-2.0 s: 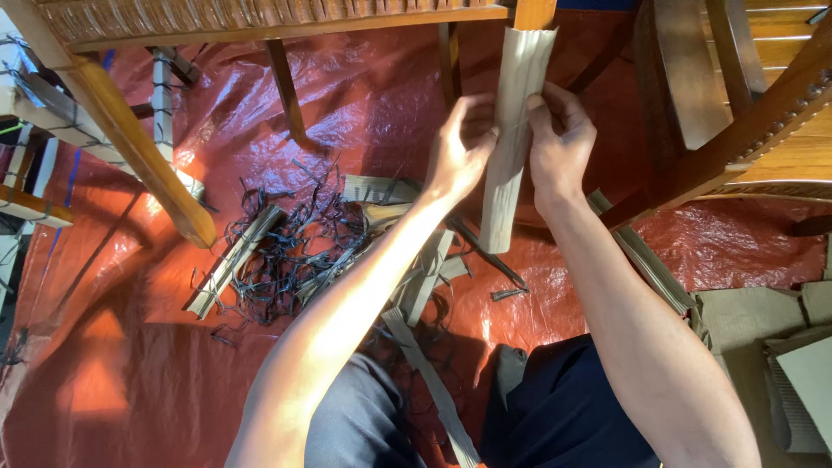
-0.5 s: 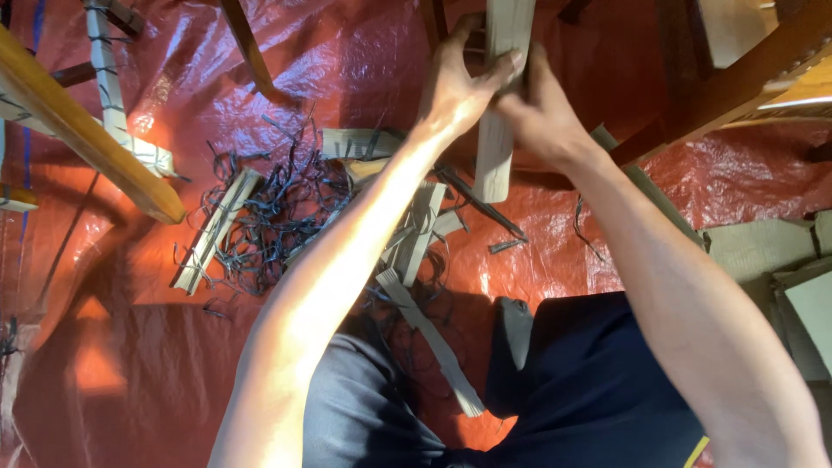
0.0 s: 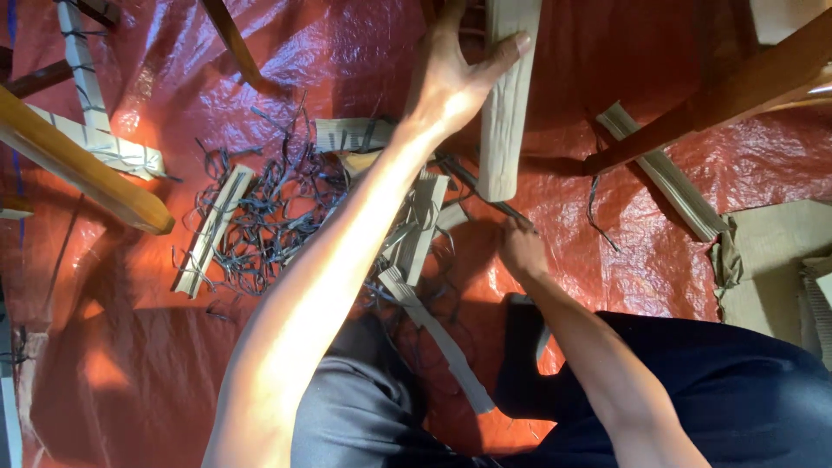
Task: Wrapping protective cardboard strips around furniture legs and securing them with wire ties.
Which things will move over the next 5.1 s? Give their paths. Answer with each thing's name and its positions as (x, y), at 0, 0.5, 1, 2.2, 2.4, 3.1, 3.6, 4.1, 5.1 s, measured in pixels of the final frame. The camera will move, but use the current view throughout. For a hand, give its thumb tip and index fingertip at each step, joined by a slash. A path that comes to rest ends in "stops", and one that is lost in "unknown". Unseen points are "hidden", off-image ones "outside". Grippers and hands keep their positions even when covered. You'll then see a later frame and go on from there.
folded cardboard strip: (507, 85) (518, 75) (506, 47) (528, 36) (523, 46) (525, 22) stops
black plastic tie: (591, 214) (595, 197) (603, 13) hidden hidden outside outside outside outside
left hand: (527, 42)/outside (533, 46)/(499, 1) (519, 32)/outside outside outside outside outside outside outside
right hand: (498, 230)/(505, 232) (587, 216)/(607, 213) (598, 60)/(591, 53) outside outside outside outside outside outside

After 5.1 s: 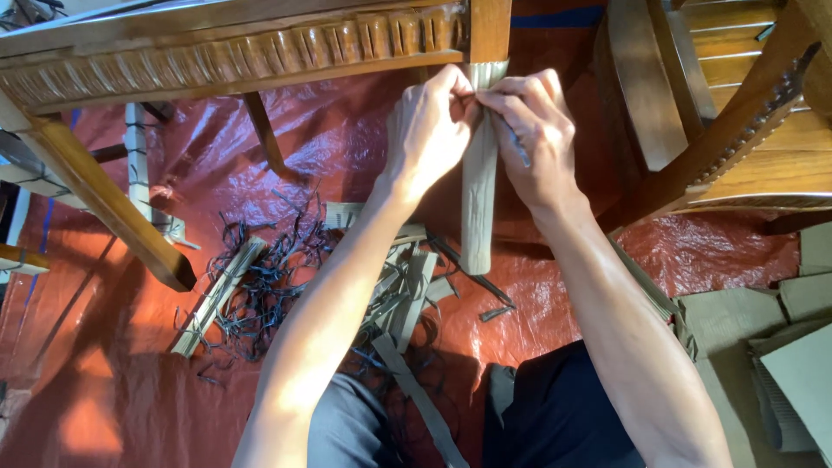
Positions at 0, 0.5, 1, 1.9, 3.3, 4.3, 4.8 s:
black plastic tie: (478, 95) (479, 94) (479, 93) (495, 79) (482, 88) (479, 92) (495, 111)
left hand: (473, 104)/(465, 100) (472, 85)/(477, 95) (434, 84)/(439, 85) (495, 80)/(489, 79) (482, 90)/(481, 91) (448, 79)/(445, 83) (450, 105)/(455, 117)
right hand: (487, 112)/(480, 93) (491, 115)/(477, 92) (515, 94)/(518, 97) (493, 92)/(491, 84) (486, 103)/(498, 98) (498, 108)/(510, 104) (504, 126)/(528, 99)

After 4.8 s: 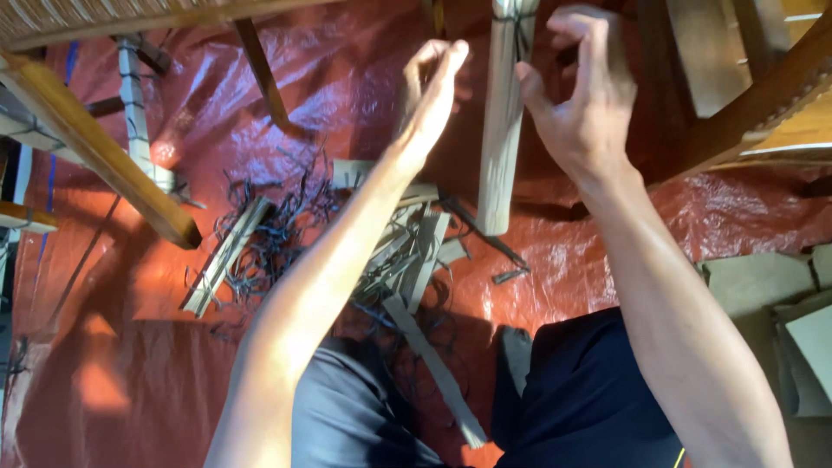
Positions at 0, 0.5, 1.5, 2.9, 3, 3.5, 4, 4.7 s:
black plastic tie: hidden hidden hidden (538, 67) (530, 86) (499, 80) (466, 74) (476, 91)
left hand: (460, 45)/(465, 62) (457, 224)/(457, 210) (458, 184)/(465, 186) (465, 95)/(473, 99) (474, 86)/(487, 88) (463, 75)/(473, 75) (459, 76)/(440, 41) (476, 105)/(474, 61)
right hand: (523, 66)/(554, 31) (497, 148)/(508, 137) (520, 109)/(522, 106) (571, 75)/(563, 69) (544, 77)/(536, 75) (529, 82)/(513, 67) (544, 88)/(537, 79) (524, 92)/(520, 79)

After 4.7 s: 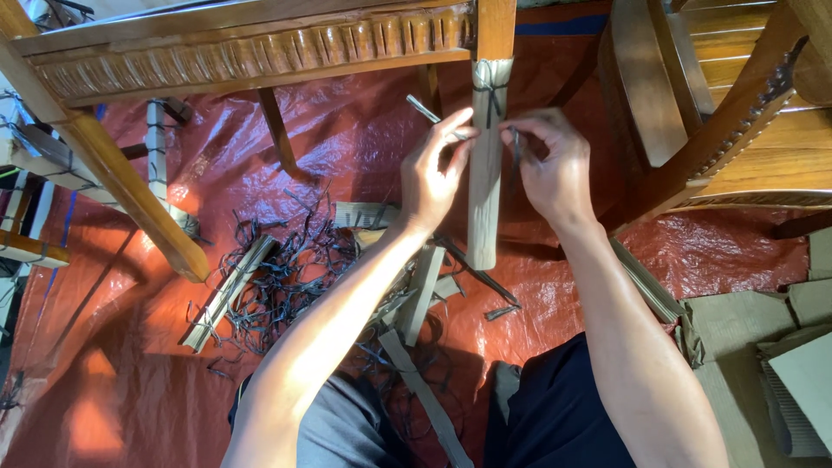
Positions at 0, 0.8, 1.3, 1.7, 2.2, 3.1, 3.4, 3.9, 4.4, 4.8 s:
black plastic tie: (468, 133) (507, 116) (500, 120) (500, 110) (489, 118) (484, 119) (486, 115) stops
left hand: (469, 144)/(465, 108) (482, 138)/(458, 89) (503, 136)/(478, 86) (498, 114)/(494, 96) (480, 126)/(479, 115) (445, 111)/(450, 112) (424, 108)/(427, 107) stops
right hand: (509, 134)/(505, 124) (504, 118)/(505, 103) (496, 111)/(498, 104) (485, 130)/(478, 126) (493, 124)/(494, 117) (505, 130)/(514, 125) (530, 125)/(534, 125) (516, 127)/(521, 122) (539, 101)/(554, 92) (506, 122)/(515, 122)

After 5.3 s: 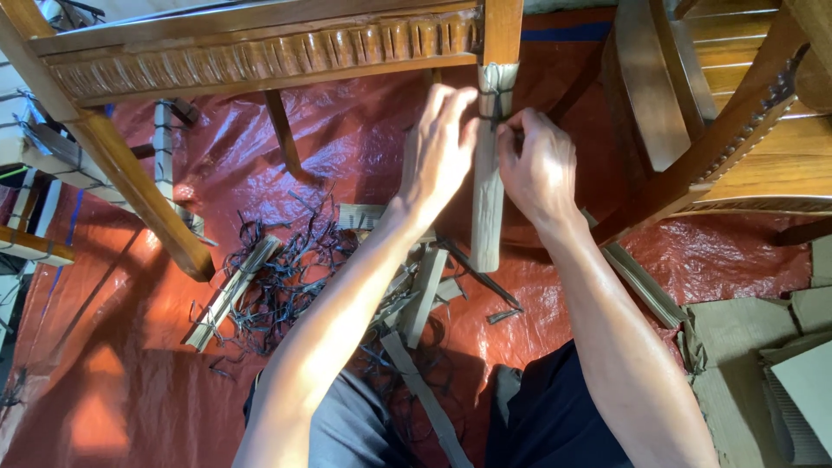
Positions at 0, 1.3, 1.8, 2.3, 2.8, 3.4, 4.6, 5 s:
black plastic tie: (493, 118) (488, 124) (493, 131) (494, 130) (495, 122) (489, 120) (485, 123) (488, 139)
left hand: (473, 118)/(473, 98) (471, 117)/(472, 116) (474, 121)/(474, 118) (476, 128)/(472, 114) (478, 123)/(472, 110) (461, 109)/(458, 110) (458, 117)/(452, 103) (444, 136)/(450, 124)
right hand: (503, 127)/(512, 130) (474, 158)/(463, 156) (492, 137)/(485, 138) (488, 137)/(488, 133) (492, 129)/(481, 127) (504, 123)/(495, 121) (503, 142)/(513, 131) (494, 177)/(505, 144)

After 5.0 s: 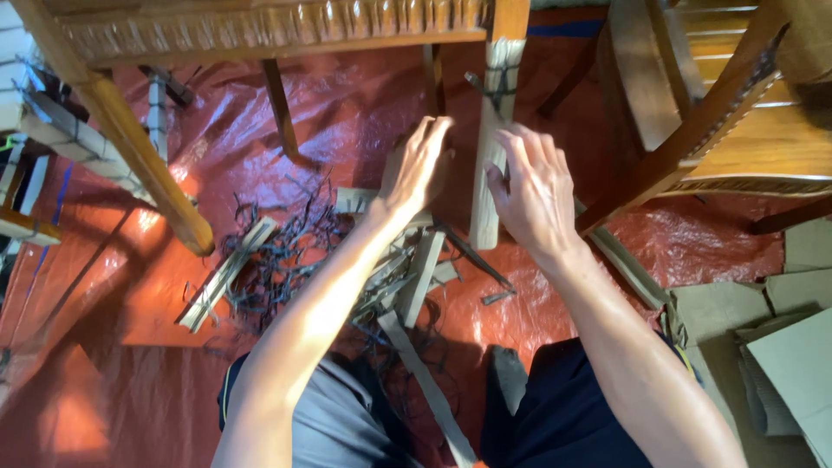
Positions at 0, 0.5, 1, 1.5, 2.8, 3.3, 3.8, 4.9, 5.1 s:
black plastic tie: hidden hidden hidden (387, 280) (511, 118) (524, 157) (508, 149) (493, 136) (490, 126)
left hand: (439, 130)/(445, 118) (396, 245)/(401, 232) (410, 284)/(412, 280) (394, 251)/(399, 254) (418, 115)/(413, 104) (462, 155)/(468, 133) (454, 170)/(465, 140) (465, 144)/(459, 145) (467, 147)/(465, 147)
right hand: (491, 165)/(502, 133) (463, 208)/(464, 171) (477, 204)/(485, 172) (486, 205)/(493, 169) (596, 119)/(581, 131) (539, 167)/(533, 167) (507, 152)/(506, 144) (516, 135)/(515, 129) (511, 126)/(511, 122)

